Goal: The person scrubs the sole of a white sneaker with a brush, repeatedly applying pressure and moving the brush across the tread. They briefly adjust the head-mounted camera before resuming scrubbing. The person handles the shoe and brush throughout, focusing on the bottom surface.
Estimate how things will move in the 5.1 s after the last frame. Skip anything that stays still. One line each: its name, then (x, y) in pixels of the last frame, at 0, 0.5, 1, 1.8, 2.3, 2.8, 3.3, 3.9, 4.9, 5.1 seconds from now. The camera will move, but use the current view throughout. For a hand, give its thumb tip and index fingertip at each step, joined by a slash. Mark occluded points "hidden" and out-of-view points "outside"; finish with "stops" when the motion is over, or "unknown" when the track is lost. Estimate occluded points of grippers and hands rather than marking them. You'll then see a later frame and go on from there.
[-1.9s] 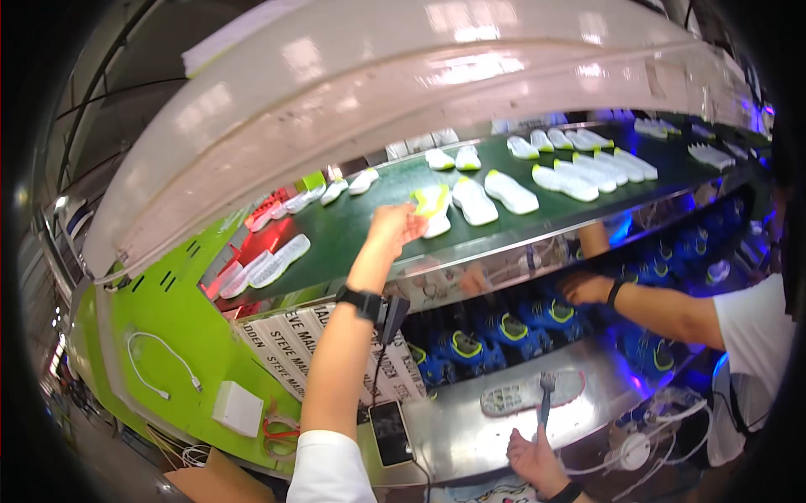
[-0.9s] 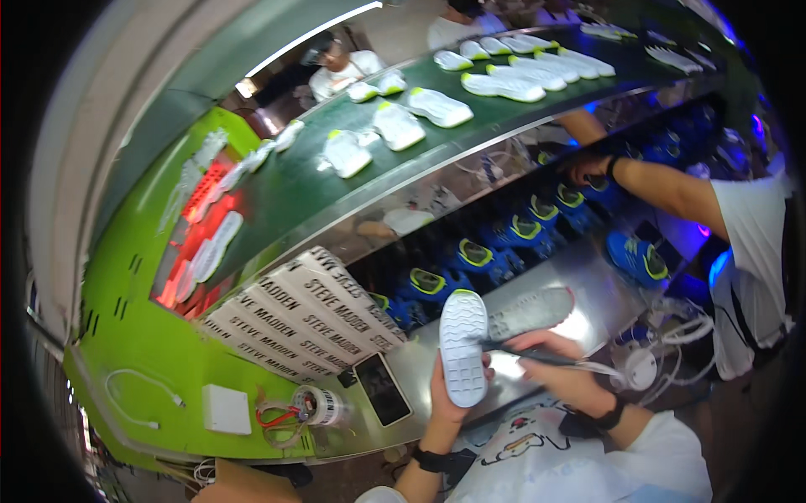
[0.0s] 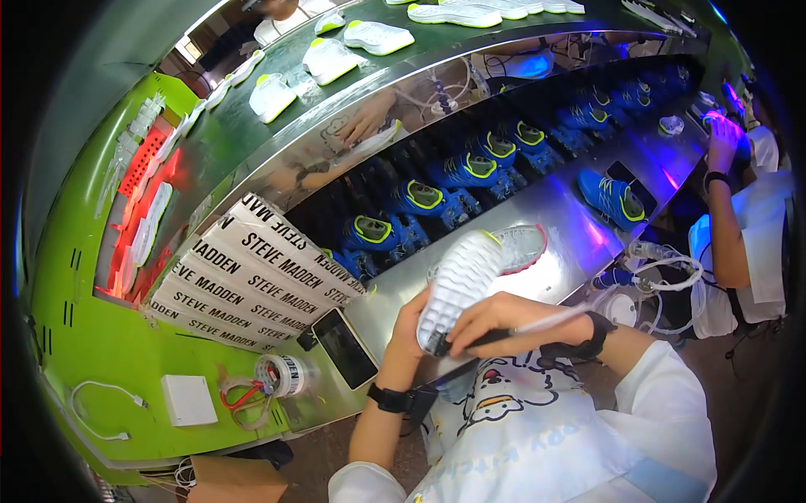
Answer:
black brush with tube: (476, 340) (488, 309) (478, 345) (508, 333) (542, 285) (554, 255) (486, 336) (501, 330) (493, 347) (505, 345)
white sole with lime tip: (458, 292) (444, 285) (430, 289) (482, 290) (458, 278) (156, 190) stops
white sole with lime tip: (272, 97) (272, 97) (272, 97) (272, 97) (272, 97) (235, 120) (420, 297) (447, 289) (457, 283) (453, 286)
left hand: (431, 282)/(457, 277) (422, 290)/(448, 260) (404, 291)/(438, 264) (477, 269)/(498, 278) (444, 260)/(473, 246) (229, 125)/(222, 132) (389, 311)/(416, 287) (418, 303)/(452, 283) (427, 305)/(457, 265) (417, 295)/(448, 261)
right hand: (481, 353)/(460, 352) (488, 325)/(472, 312) (465, 354)/(458, 360) (510, 346)/(501, 344) (544, 289)/(531, 295) (546, 267)/(546, 241) (495, 346)/(474, 331) (492, 346)/(473, 336) (484, 361)/(469, 349) (487, 342)/(477, 340)

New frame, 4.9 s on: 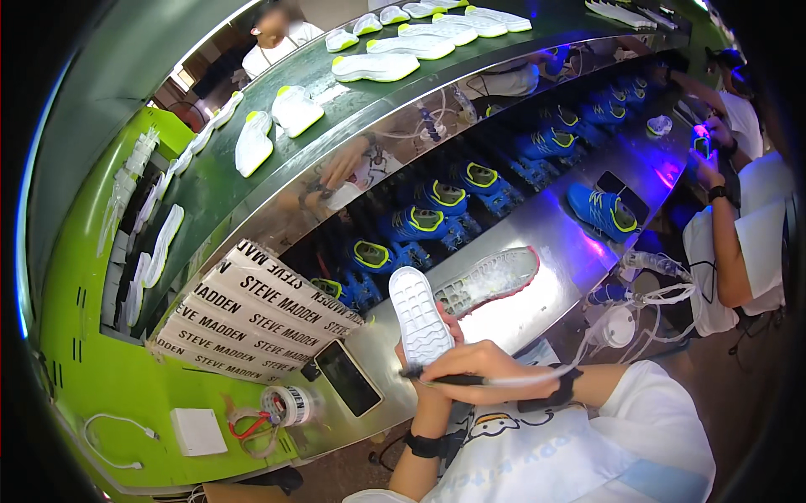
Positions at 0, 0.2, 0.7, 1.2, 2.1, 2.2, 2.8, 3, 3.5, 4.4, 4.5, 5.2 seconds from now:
black brush with tube: (446, 377) (454, 376) (485, 363) (529, 310) (534, 283) (531, 287) (479, 362) (484, 360) (520, 382) (498, 359) (506, 359) (561, 338)
white sole with lime tip: (419, 321) (417, 323) (450, 321) (445, 328) (155, 238) stops
white sole with lime tip: (253, 142) (253, 142) (253, 142) (253, 142) (260, 170) (269, 200) (449, 328) (438, 320) (466, 373) (440, 320) (446, 324) (486, 339)
left hand: (398, 340)/(424, 303) (389, 332)/(416, 299) (416, 315)/(451, 307) (429, 317)/(455, 313) (242, 198)/(242, 187) (251, 232)/(258, 213) (427, 338)/(452, 320) (413, 330)/(444, 311) (452, 327)/(478, 339) (417, 318)/(454, 290) (420, 319)/(458, 293) (483, 307)/(496, 313)
right hand: (444, 389)/(430, 379) (443, 373)/(437, 371) (472, 379)/(465, 379) (523, 326)/(516, 328) (535, 303)/(526, 283) (535, 306)/(525, 287) (480, 375)/(467, 365) (481, 384)/(462, 378) (518, 383)/(503, 384) (486, 360)/(478, 368) (492, 365)/(485, 376) (551, 341)/(546, 346)

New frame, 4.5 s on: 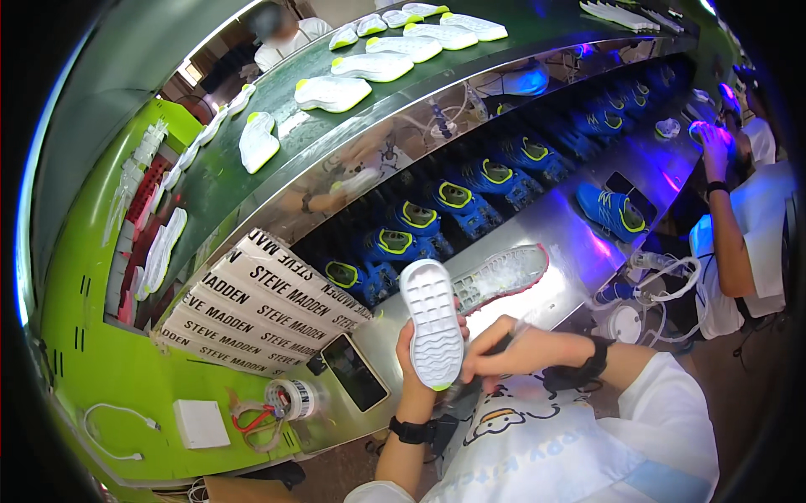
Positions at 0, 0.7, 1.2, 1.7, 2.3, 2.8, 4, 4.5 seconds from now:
black brush with tube: (486, 356) (538, 336) (552, 259) (551, 273) (498, 337) (522, 367) (532, 329) (539, 342)
white sole with lime tip: (432, 323) (467, 337) (172, 221) stops
white sole with lime tip: (258, 142) (258, 142) (258, 142) (273, 190) (465, 322) (501, 338) (467, 316) (493, 330)
left hand: (408, 318)/(444, 295) (466, 307)/(480, 313) (259, 149)/(276, 146) (263, 223)/(271, 204) (435, 332)/(464, 314) (477, 318)/(498, 322) (444, 308)/(484, 294) (493, 305)/(505, 314)
right hand: (473, 361)/(467, 372) (529, 339)/(524, 343) (558, 253)/(549, 256) (555, 291)/(544, 270) (495, 355)/(483, 343) (522, 378)/(503, 376) (504, 351)/(500, 363) (533, 356)/(525, 359)

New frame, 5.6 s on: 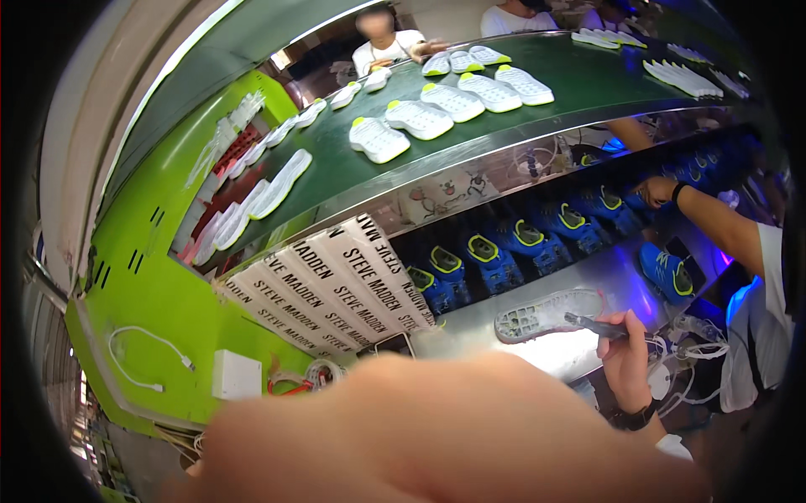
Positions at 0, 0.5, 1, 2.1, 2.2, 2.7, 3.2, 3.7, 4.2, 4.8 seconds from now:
black brush with tube: (598, 327) (611, 326) (618, 313) (556, 357) (545, 368) (560, 381) (603, 342) (575, 349) (599, 372) (642, 307)
white sole with lime tip: (378, 140) (378, 140) (378, 140) (537, 343) (534, 345) (546, 332) (565, 344) (549, 321) (588, 327) (602, 313)
right hand: (633, 312)/(613, 320) (641, 307)/(622, 314) (651, 301)/(634, 304) (549, 362)/(545, 347) (541, 377)/(538, 362) (560, 394)/(545, 387) (598, 358)/(588, 348) (565, 358)/(556, 350) (592, 382)/(583, 383) (644, 308)/(635, 312)

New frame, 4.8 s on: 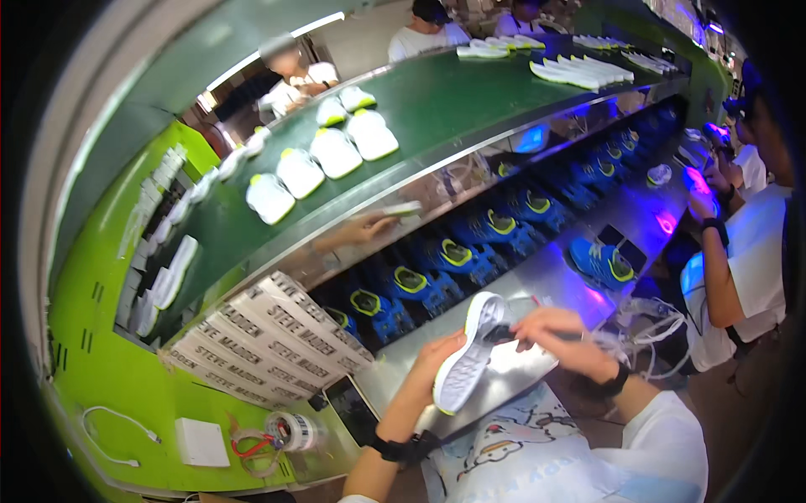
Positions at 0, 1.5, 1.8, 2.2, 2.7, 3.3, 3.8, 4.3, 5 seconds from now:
black brush with tube: (529, 333) (489, 390) (493, 371) (511, 399) (506, 343) (526, 389) (553, 371) (592, 312) (583, 297)
white sole with lime tip: (469, 353) (196, 255) stops
white sole with lime tip: (270, 197) (470, 365) (455, 349) (496, 379) (469, 361) (476, 356) (504, 363) (377, 255) (219, 224)
white sole with lime tip: (300, 172) (300, 172) (300, 172) (300, 172) (300, 172) (300, 172) (300, 172) (300, 172) (335, 199)
left hand: (464, 337)/(480, 332) (444, 373)/(469, 358) (429, 360)/(454, 343) (485, 362)/(497, 368) (444, 368)/(469, 343) (447, 351)/(483, 341) (498, 346)/(506, 355) (359, 251)/(394, 228) (312, 218)/(316, 203)
right hand: (531, 335)/(522, 338) (491, 396)/(482, 382) (492, 395)/(479, 387) (514, 412)/(499, 413) (497, 363)/(487, 350) (510, 400)/(510, 410) (541, 384)/(534, 389) (600, 298)/(590, 317) (588, 311)/(584, 291)

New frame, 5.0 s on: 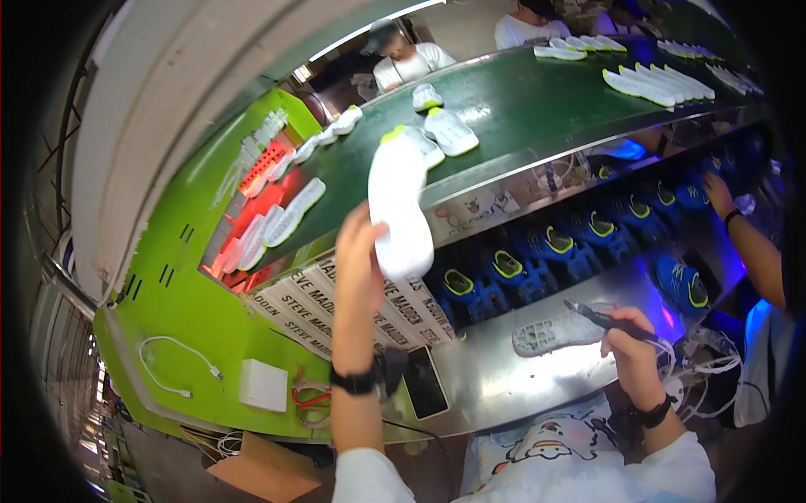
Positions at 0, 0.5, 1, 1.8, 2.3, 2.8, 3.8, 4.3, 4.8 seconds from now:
black brush with tube: (609, 322) (543, 389) (558, 393) (547, 394) (578, 389) (593, 391) (603, 333) (578, 384) (558, 398)
white sole with lime tip: (399, 205) (530, 364) (542, 363) (524, 354) (527, 350) (555, 367) (286, 212) stops
white sole with lime tip: (424, 150) (424, 150) (424, 150) (424, 150) (424, 150) (424, 150) (361, 166) (527, 343) (536, 346)
left hand: (378, 220)/(383, 205) (502, 366)/(533, 355) (519, 347)/(543, 350) (506, 356)/(534, 335) (507, 340)/(544, 329) (556, 344)/(567, 355) (358, 165)/(345, 177) (492, 349)/(520, 331) (500, 352)/(531, 340)
right hand: (612, 336)/(612, 317) (545, 394)/(539, 379) (552, 410)/(537, 402) (542, 387)/(536, 372) (559, 394)/(551, 401) (573, 403)/(565, 402) (598, 346)/(597, 326) (571, 387)/(561, 373) (558, 400)/(548, 388)

